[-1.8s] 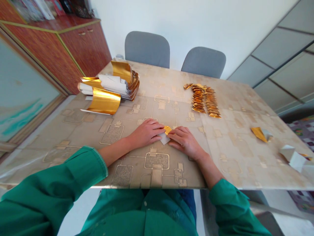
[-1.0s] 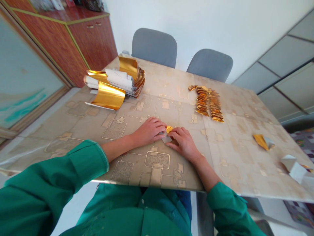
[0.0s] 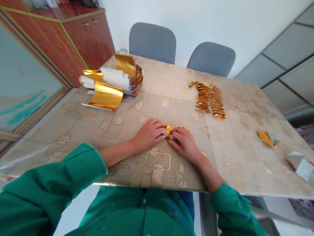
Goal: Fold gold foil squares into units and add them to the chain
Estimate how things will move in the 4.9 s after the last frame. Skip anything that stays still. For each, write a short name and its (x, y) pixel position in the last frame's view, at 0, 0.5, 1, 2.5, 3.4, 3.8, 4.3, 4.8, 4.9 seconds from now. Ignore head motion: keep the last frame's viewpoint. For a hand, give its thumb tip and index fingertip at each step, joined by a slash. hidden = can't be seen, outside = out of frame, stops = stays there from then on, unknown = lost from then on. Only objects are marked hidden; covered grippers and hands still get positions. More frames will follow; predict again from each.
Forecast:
left hand: (166, 136)/(164, 136) (164, 136)/(162, 137) (163, 136)/(163, 134) (160, 134)/(166, 130) (164, 133)/(164, 134) (165, 141)/(169, 141) (163, 143)/(163, 143) (163, 146)/(164, 144) (163, 145)/(164, 144)
right hand: (170, 140)/(171, 141) (170, 138)/(172, 140) (169, 137)/(169, 138) (173, 144)/(168, 143) (175, 139)/(170, 132) (174, 141)/(169, 140) (174, 142)/(172, 143) (171, 139)/(172, 140) (171, 137)/(173, 140)

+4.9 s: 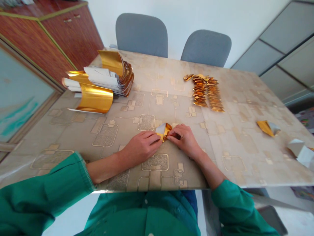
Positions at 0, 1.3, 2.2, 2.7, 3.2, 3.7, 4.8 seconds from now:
left hand: (160, 145)/(161, 143) (160, 147)/(163, 142) (160, 147)/(164, 142) (160, 142)/(161, 140) (158, 140)/(160, 139) (157, 138)/(159, 137) (155, 134)/(155, 134)
right hand: (167, 136)/(170, 138) (171, 134)/(173, 134) (171, 134)/(173, 134) (174, 133)/(170, 133) (166, 140)/(164, 141) (166, 140)/(163, 141) (167, 131)/(165, 132)

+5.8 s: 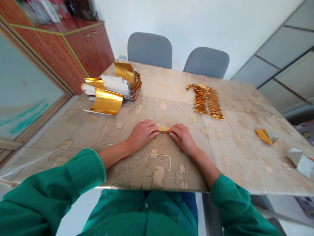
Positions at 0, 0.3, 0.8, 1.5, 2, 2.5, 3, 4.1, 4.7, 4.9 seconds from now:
left hand: (159, 133)/(157, 132) (158, 130)/(155, 130) (156, 129)/(153, 129) (158, 130)/(160, 127) (160, 130)/(163, 130) (163, 133)/(165, 131) (162, 132)/(163, 128) (161, 130)/(160, 131) stops

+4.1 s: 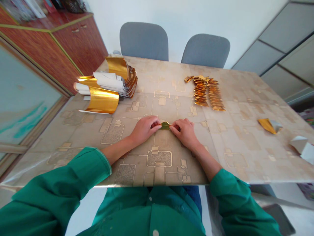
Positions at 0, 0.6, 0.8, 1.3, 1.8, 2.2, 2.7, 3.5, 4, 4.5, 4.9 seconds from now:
small folded gold foil piece: (165, 125) (164, 125) (164, 126) (166, 126) (165, 124) (167, 129) (166, 131) (164, 133) stops
left hand: (161, 126)/(159, 127) (160, 127)/(159, 126) (160, 127)/(159, 125) (162, 128)/(165, 128) (162, 126)/(162, 128) (163, 127)/(165, 129) (164, 130)/(164, 130) (157, 134)/(160, 131) (157, 134)/(160, 132) (160, 136)/(163, 133) (160, 139)/(164, 135)
right hand: (170, 127)/(173, 130) (170, 127)/(173, 130) (170, 127)/(172, 129) (172, 127)/(172, 128) (170, 126)/(167, 126) (172, 125)/(172, 129) (171, 129)/(170, 129) (171, 136)/(169, 132) (167, 127)/(169, 129) (171, 129)/(171, 131) (172, 129)/(171, 131)

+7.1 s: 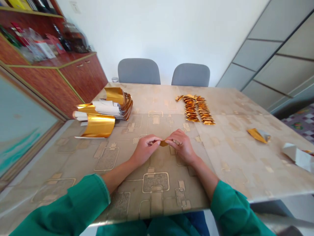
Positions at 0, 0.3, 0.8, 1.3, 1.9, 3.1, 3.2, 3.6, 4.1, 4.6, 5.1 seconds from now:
small folded gold foil piece: (163, 143) (164, 142) (164, 141) (163, 136) (158, 136) (158, 140) (158, 141) (162, 140) (161, 142) stops
right hand: (164, 139)/(165, 144) (166, 140)/(166, 144) (168, 140)/(168, 143) (168, 138)/(165, 138) (160, 143)/(159, 137) (162, 143)/(161, 139) (161, 145)/(160, 140) (166, 143)/(162, 139) (167, 144)/(163, 142) stops

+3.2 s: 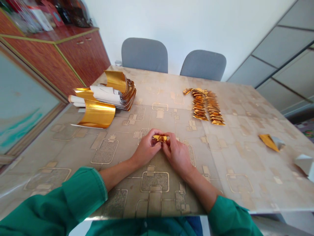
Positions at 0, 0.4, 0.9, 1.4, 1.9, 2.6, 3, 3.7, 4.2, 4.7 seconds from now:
small folded gold foil piece: (161, 138) (165, 138) (164, 140) (164, 140) (163, 140) (164, 138) (164, 138) (208, 126) (219, 126) (220, 125)
left hand: (163, 143)/(164, 135) (162, 141)/(162, 139) (159, 143)/(160, 141) (158, 142)/(160, 141) (159, 142)/(161, 141) (160, 142)/(162, 139) (159, 141)/(160, 139) (162, 139)/(163, 133) (161, 140)/(163, 136) (161, 140)/(163, 140)
right hand: (164, 142)/(163, 136) (170, 140)/(166, 136) (170, 142)/(166, 139) (171, 142)/(167, 141) (170, 142)/(167, 142) (172, 140)/(168, 139) (171, 140)/(168, 139) (213, 127)/(212, 128) (227, 128)/(225, 127) (224, 127)/(224, 126)

